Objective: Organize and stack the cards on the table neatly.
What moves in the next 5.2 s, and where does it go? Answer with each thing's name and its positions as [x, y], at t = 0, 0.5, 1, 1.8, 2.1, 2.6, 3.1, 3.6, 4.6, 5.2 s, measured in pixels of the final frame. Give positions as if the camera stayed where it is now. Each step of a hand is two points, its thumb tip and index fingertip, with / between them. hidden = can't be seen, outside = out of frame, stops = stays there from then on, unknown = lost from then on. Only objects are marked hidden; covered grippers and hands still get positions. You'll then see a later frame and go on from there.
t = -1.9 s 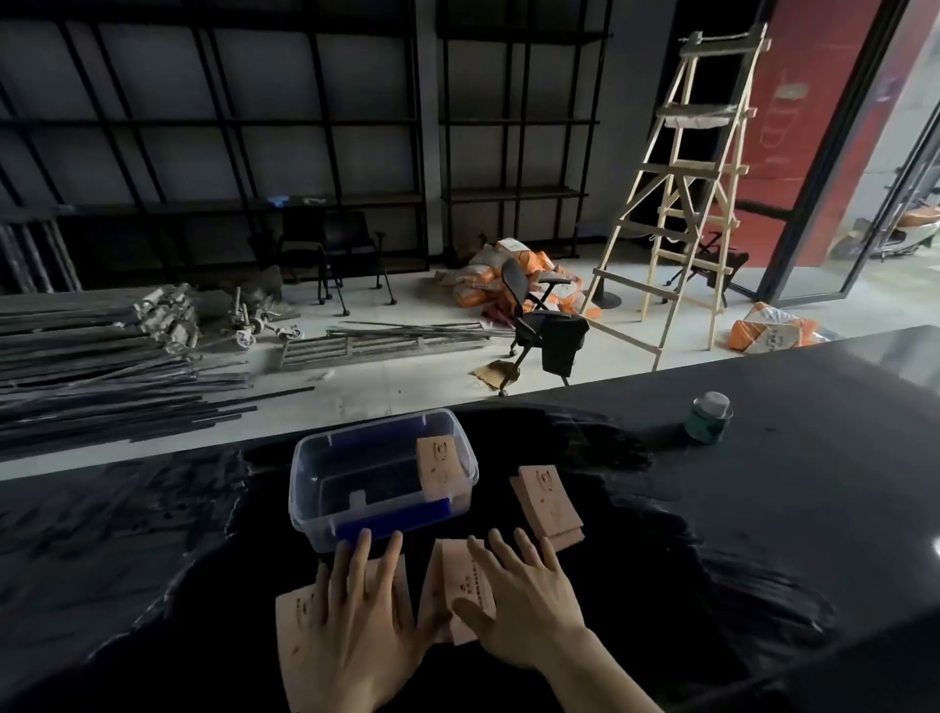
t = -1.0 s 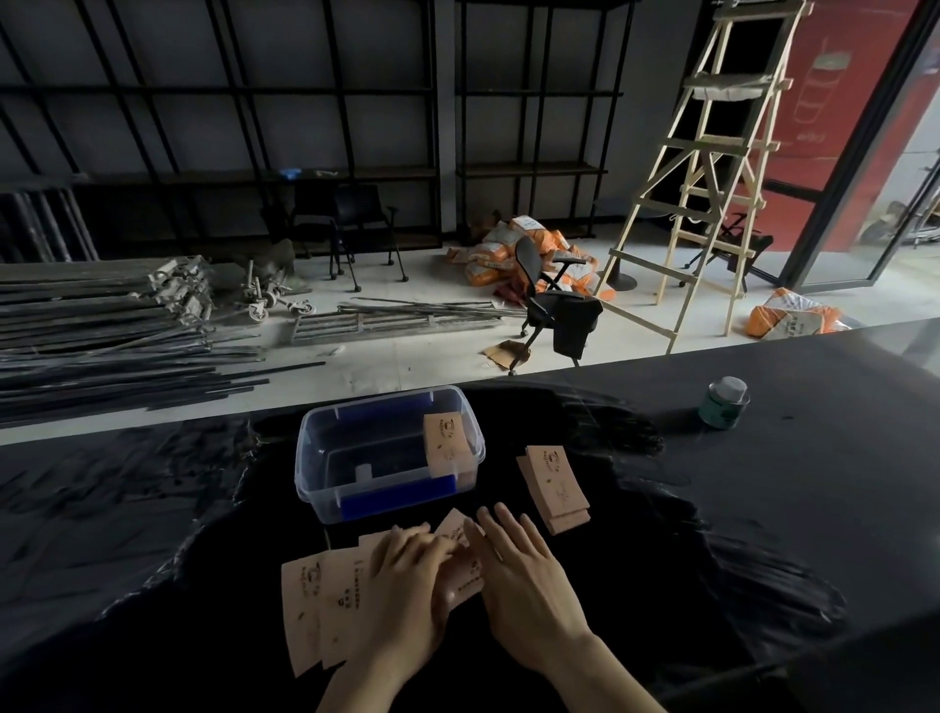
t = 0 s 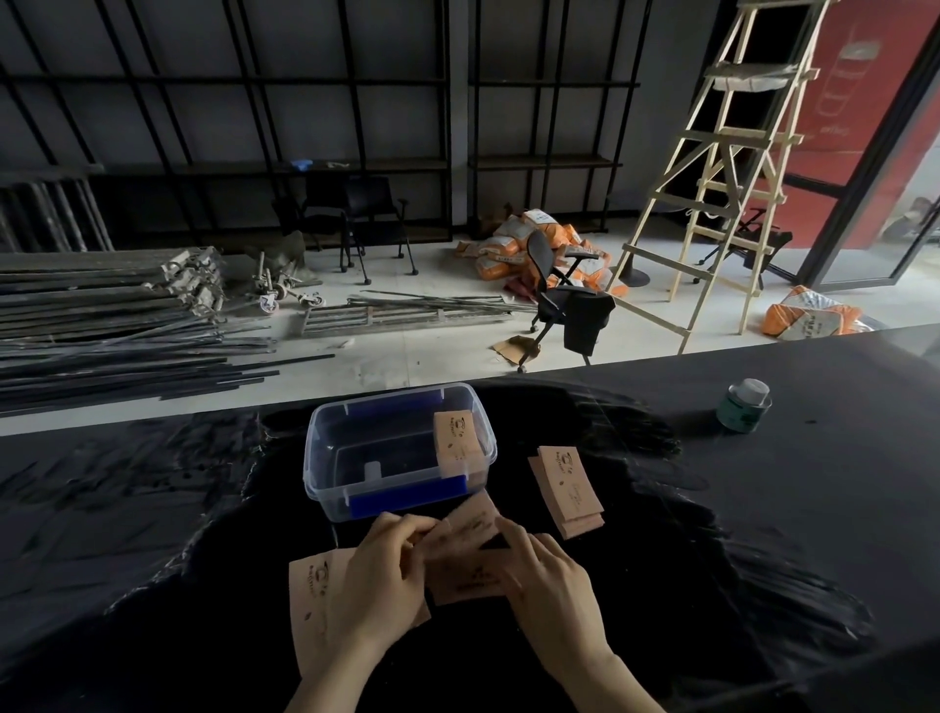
stack of brown paper cards: [470, 575] [471, 573] [454, 566] [450, 573] [448, 574] [444, 572] [438, 565] [436, 565] [436, 562] [404, 566]
brown paper card: [393, 562] [393, 562] [395, 576] [360, 571] [363, 564] [417, 542] hidden hidden hidden hidden
brown paper card: [341, 581] [341, 581] [341, 581] [341, 581] [341, 581] [341, 581] [341, 581] [356, 560] [394, 550] hidden
brown paper card: [310, 610] [310, 610] [310, 610] [310, 610] [310, 610] [310, 610] [310, 610] [310, 610] [310, 610] [279, 575]
left hand: [422, 545]/[443, 525] [459, 582]/[472, 544] [411, 568]/[380, 529] [361, 582]/[351, 525] [380, 584]/[351, 521] [408, 554]/[427, 522] [413, 580]/[429, 544] [384, 577]/[344, 534] [424, 561]/[412, 523] [337, 593]/[295, 559]
right hand: [481, 590]/[489, 544] [485, 587]/[486, 520] [476, 577]/[466, 534] [467, 569]/[463, 549] [469, 570]/[464, 547] [468, 564]/[467, 507] [463, 574]/[459, 529] [459, 570]/[455, 531] [454, 572]/[449, 541] [432, 559]/[425, 531]

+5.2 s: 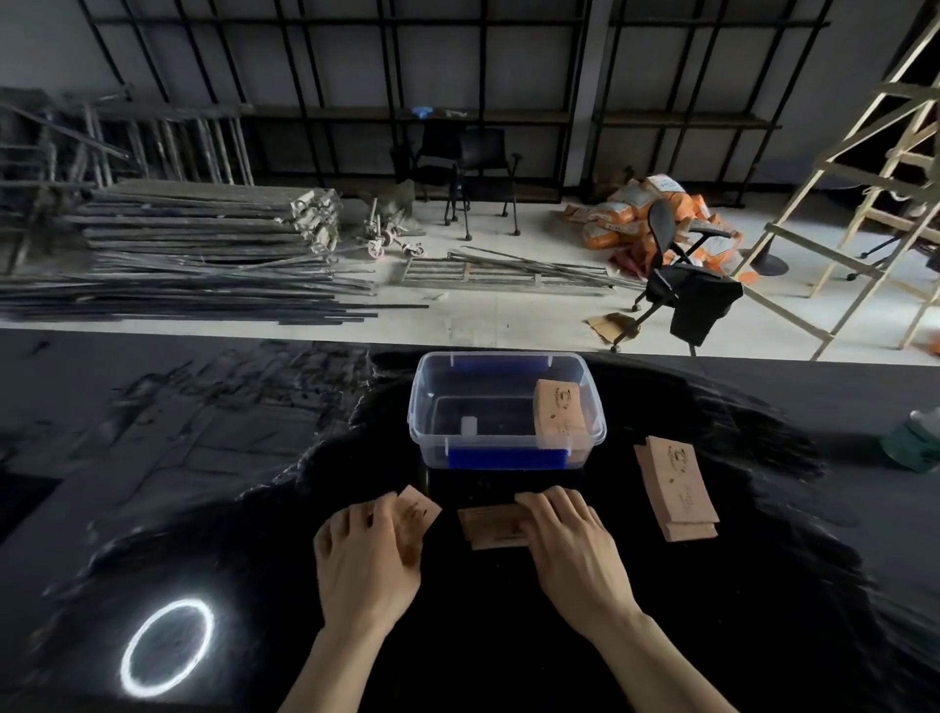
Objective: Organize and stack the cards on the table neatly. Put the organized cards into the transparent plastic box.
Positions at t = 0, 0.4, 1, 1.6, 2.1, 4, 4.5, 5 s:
stack of brown paper cards: [496, 526] [488, 523] [496, 524] [666, 483] [683, 454] hidden hidden [531, 500]
brown paper card: [410, 517] [474, 499] hidden hidden hidden hidden hidden hidden
left hand: [430, 535]/[394, 494] [452, 498]/[475, 477] [479, 537]/[497, 493] [657, 501]/[652, 483] [679, 461]/[656, 455] unknown
right hand: [525, 527]/[520, 498] [507, 528]/[513, 482] [512, 534]/[508, 487] [677, 501]/[688, 483] [696, 460]/[694, 450] unknown

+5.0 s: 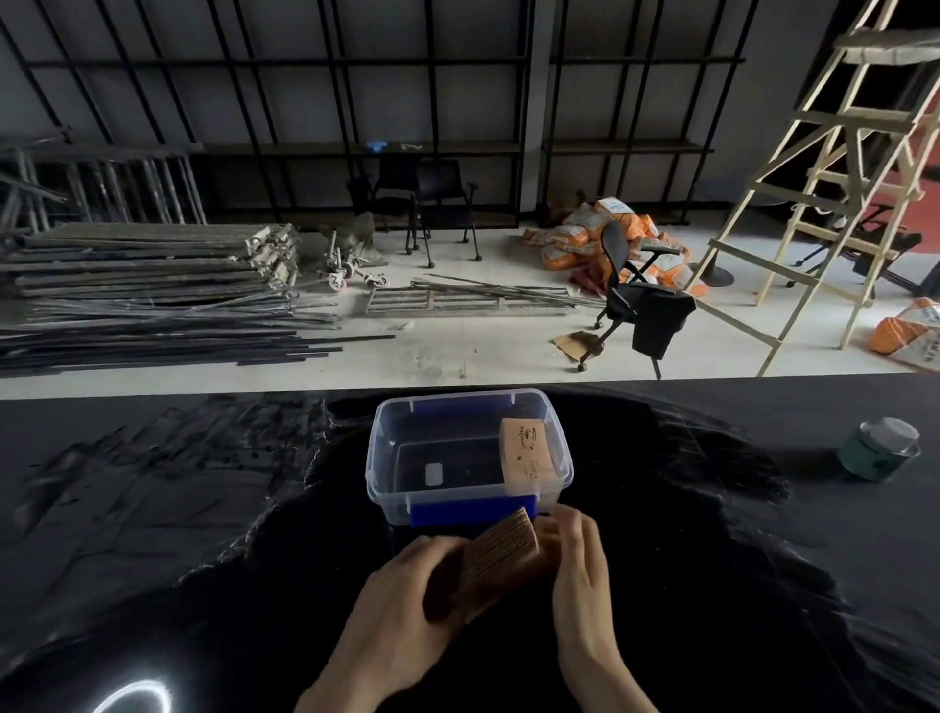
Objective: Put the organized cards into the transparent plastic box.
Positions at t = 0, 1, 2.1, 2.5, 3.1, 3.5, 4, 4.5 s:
transparent plastic box with blue latches: [468, 456] [468, 456] [468, 456] [468, 456] [470, 457] [462, 516] [454, 507] [454, 507]
stack of brown paper cards: [499, 562] [468, 584] [476, 557] [461, 528] [392, 495] [431, 476] [471, 486] [476, 505]
left hand: [495, 597]/[484, 531] [415, 552]/[438, 540] [479, 585]/[465, 538] [455, 545]/[450, 523] [392, 496]/[383, 486] [432, 474]/[428, 469] [472, 486]/[452, 488] [488, 503]/[462, 516]
right hand: [566, 506]/[539, 511] [507, 535]/[492, 562] [480, 549]/[509, 496] [466, 538]/[478, 496] [442, 555]/[454, 487] [476, 576]/[492, 512] [596, 538]/[622, 491] [591, 540]/[619, 495]

